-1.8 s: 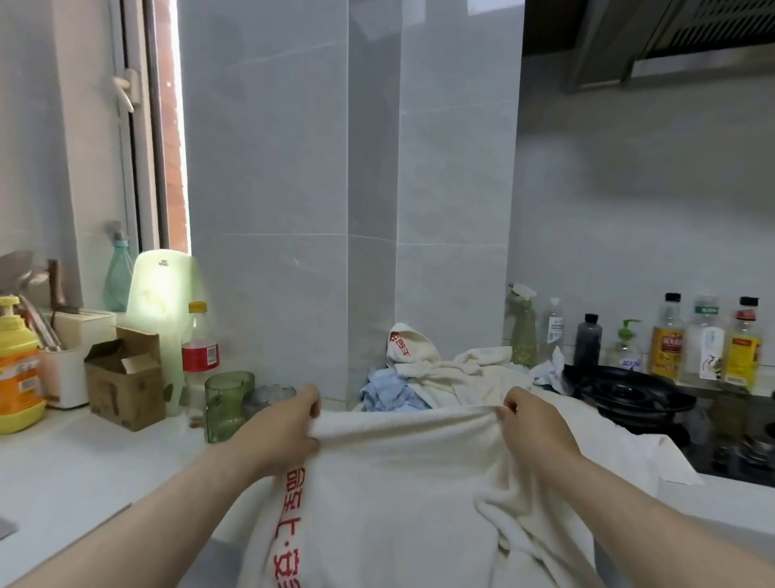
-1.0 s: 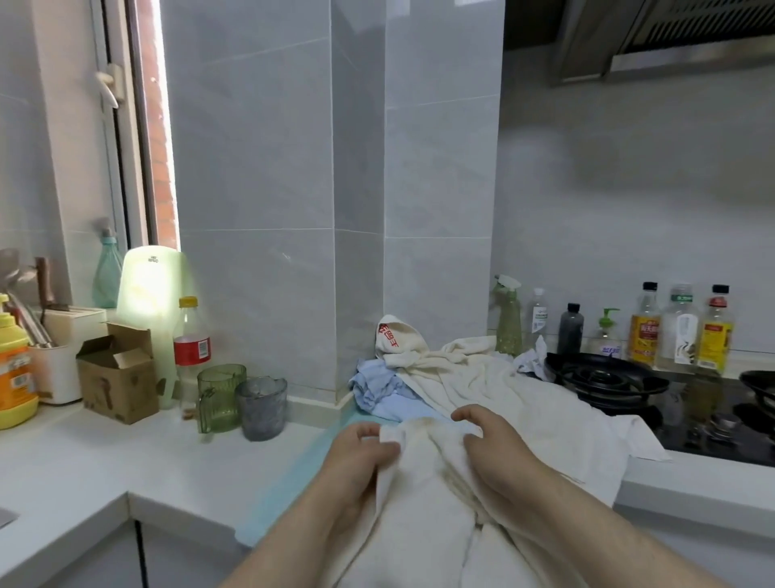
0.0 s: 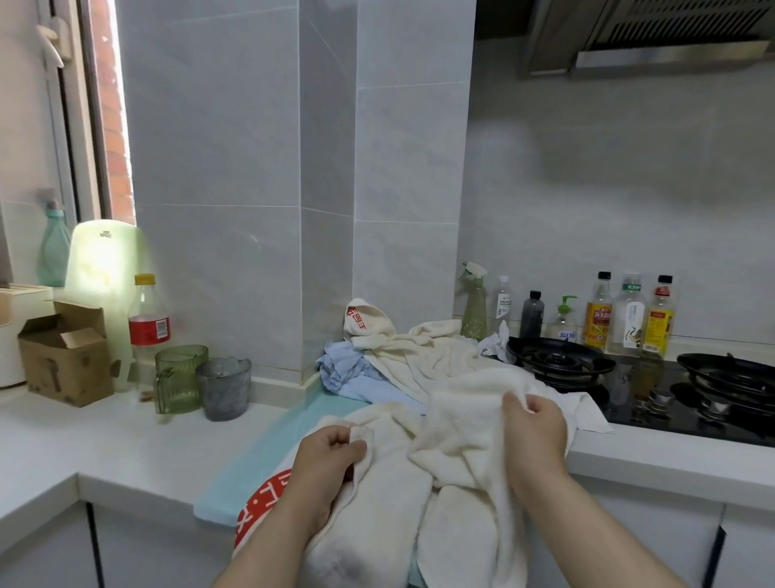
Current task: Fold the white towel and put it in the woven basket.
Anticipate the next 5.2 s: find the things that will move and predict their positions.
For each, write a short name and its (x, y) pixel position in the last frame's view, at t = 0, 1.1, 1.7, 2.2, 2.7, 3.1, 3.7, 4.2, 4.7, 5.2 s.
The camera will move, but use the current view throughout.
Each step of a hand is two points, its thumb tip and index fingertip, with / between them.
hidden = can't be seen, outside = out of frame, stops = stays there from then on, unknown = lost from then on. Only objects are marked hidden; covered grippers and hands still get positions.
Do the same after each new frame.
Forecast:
white towel with red text: (406, 491) (365, 511) (368, 511) (369, 510) (369, 511) (384, 490) (393, 489) (405, 474) (398, 462) (395, 413)
left hand: (363, 451)/(366, 450) (365, 452)/(370, 450) (369, 444)/(380, 449) (367, 456)/(377, 459) (369, 460)/(379, 459) (352, 466)/(365, 451) (351, 465)/(358, 457) (349, 466)/(356, 459) (302, 394)/(309, 386) (204, 269)/(219, 267)
right hand: (507, 396)/(505, 412) (384, 454)/(361, 442) (393, 459)/(365, 446) (396, 459)/(366, 447) (401, 466)/(368, 453) (425, 433)/(405, 421) (413, 414)/(416, 414) (476, 369)/(450, 367) (531, 356)/(520, 357) (610, 278)/(586, 280)

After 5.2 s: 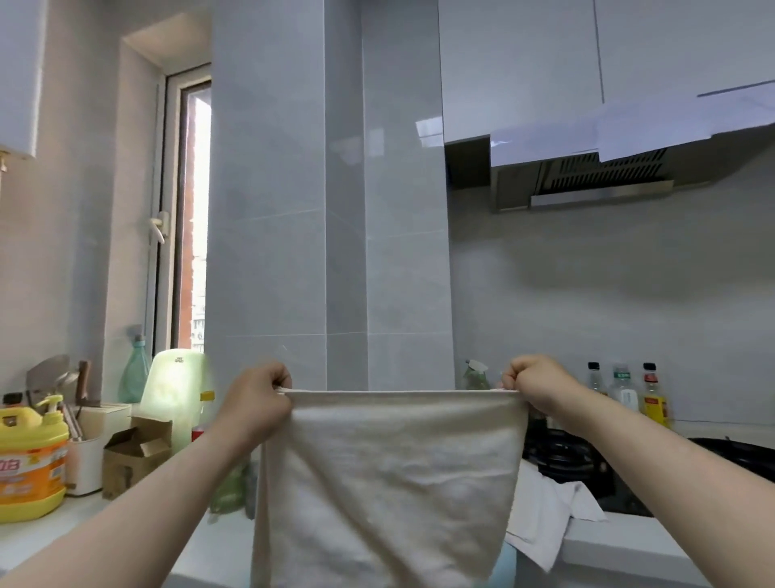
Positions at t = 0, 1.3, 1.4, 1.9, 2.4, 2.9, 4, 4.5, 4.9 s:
white towel with red text: (390, 491) (386, 437) (388, 434) (401, 447) (393, 464) (394, 499) (390, 564) stops
left hand: (272, 399)/(283, 398) (243, 307)/(247, 330) (249, 301)/(256, 329) (261, 310)/(270, 311) (270, 322)/(273, 322) (309, 394)/(312, 392) (305, 543)/(305, 530) (313, 537)/(320, 514) (315, 549)/(317, 515)
right hand: (530, 389)/(510, 392) (521, 297)/(519, 309) (526, 290)/(526, 296) (527, 287)/(529, 302) (515, 316)/(521, 313) (480, 386)/(481, 387) (485, 553)/(479, 535) (468, 540)/(466, 514) (480, 559)/(470, 529)

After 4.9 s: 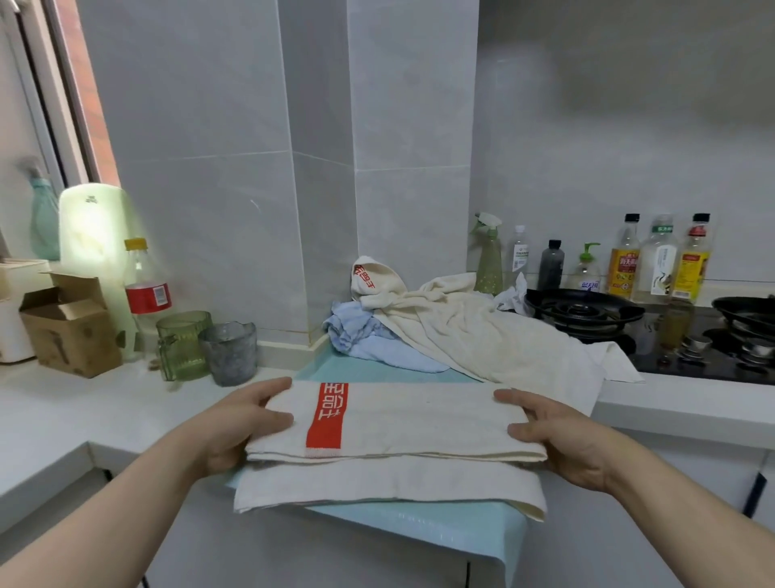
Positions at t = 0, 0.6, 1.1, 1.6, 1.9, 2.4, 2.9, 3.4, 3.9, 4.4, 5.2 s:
white towel with red text: (394, 436) (400, 447) (411, 450) (409, 446) (420, 439) (481, 427) (404, 466) (410, 445) (372, 445) (372, 450) (382, 449)
left hand: (295, 422)/(297, 383) (271, 472)/(276, 404) (373, 436)/(359, 371) (432, 473)/(411, 403) (441, 471)/(415, 392) (527, 465)/(478, 392) (347, 375)/(379, 409) (405, 402)/(400, 369) (327, 440)/(334, 396) (347, 388)/(348, 360) (361, 424)/(358, 392)
right hand: (505, 430)/(490, 396) (534, 491)/(504, 426) (516, 442)/(507, 403) (514, 454)/(492, 400) (530, 427)/(506, 371) (559, 399)/(532, 344) (399, 413)/(400, 363) (437, 481)/(441, 415) (438, 479)/(407, 423) (406, 400)/(395, 382) (434, 423)/(442, 425)

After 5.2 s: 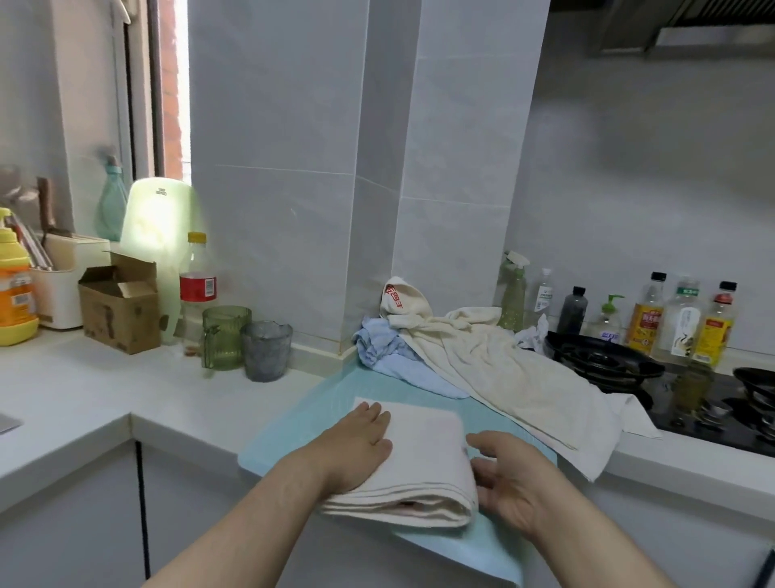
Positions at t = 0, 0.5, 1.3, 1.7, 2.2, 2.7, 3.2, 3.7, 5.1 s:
white towel with red text: (406, 463) (409, 440) (454, 464) (424, 447) (427, 441) (425, 462) (430, 470) (421, 469) (418, 432)
left hand: (387, 437)/(385, 406) (402, 388)/(379, 334) (395, 424)/(413, 401) (382, 414)/(380, 405) (371, 401)/(385, 390) (385, 389)/(386, 422) (389, 446)/(375, 450) (392, 456)/(362, 413) (384, 429)/(386, 405)
right hand: (461, 445)/(467, 449) (465, 449)/(435, 414) (509, 440)/(488, 420) (471, 431)/(465, 415) (475, 428)/(466, 405) (465, 424)/(466, 434) (478, 469)/(463, 450) (466, 467)/(462, 436) (455, 443)/(454, 413)

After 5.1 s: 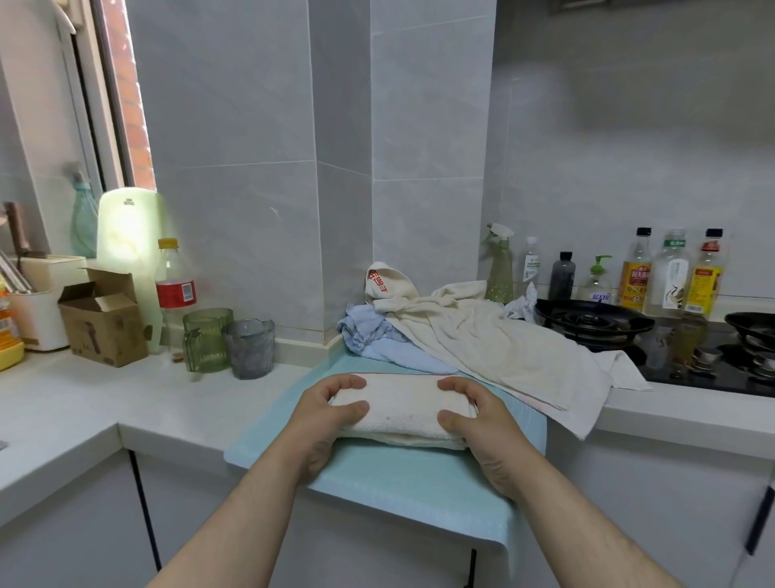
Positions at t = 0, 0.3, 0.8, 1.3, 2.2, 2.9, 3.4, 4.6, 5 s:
white towel with red text: (401, 409) (401, 406) (403, 405) (400, 406) (402, 397) (437, 203) (625, 155) outside outside
left hand: (367, 410)/(367, 386) (368, 402)/(364, 382) (358, 401)/(362, 380) (351, 394)/(358, 378) (357, 393)/(361, 373) (362, 175)/(372, 190) (556, 128)/(547, 145) outside outside
right hand: (438, 415)/(434, 386) (439, 410)/(437, 380) (443, 404)/(441, 378) (442, 401)/(437, 376) (446, 407)/(435, 374) (514, 227)/(507, 194) (714, 180)/(696, 143) outside outside

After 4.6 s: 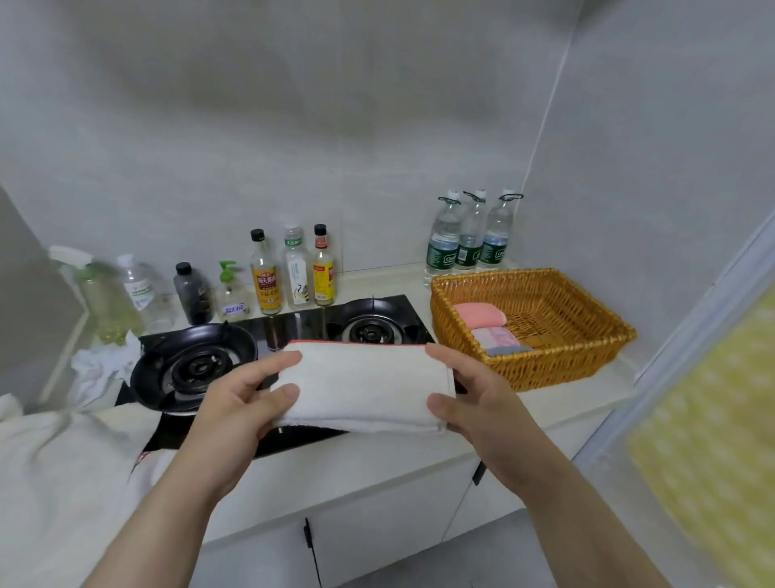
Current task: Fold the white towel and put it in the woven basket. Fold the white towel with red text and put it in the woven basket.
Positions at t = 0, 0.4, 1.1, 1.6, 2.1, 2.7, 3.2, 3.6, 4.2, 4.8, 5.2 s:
white towel with red text: (363, 386) (415, 335) (467, 314) (511, 289) (540, 289) (528, 306) (528, 307) stops
left hand: (298, 390)/(300, 360) (361, 332)/(364, 317) (420, 320)/(430, 301) (475, 293)/(479, 283) (511, 294)/(514, 286) (507, 307)/(505, 302) (509, 310)/(503, 300) (516, 311)/(494, 318) (511, 313)/(483, 314) (511, 316)/(480, 313) (509, 310)/(482, 300)
right hand: (429, 401)/(425, 348) (463, 342)/(460, 305) (508, 321)/(503, 291) (541, 292)/(536, 266) (566, 287)/(556, 270) (551, 302)/(541, 291) (544, 307)/(539, 296) (536, 299)/(534, 293) (528, 307)/(532, 296) (529, 309)/(537, 298) (536, 308)/(538, 296)

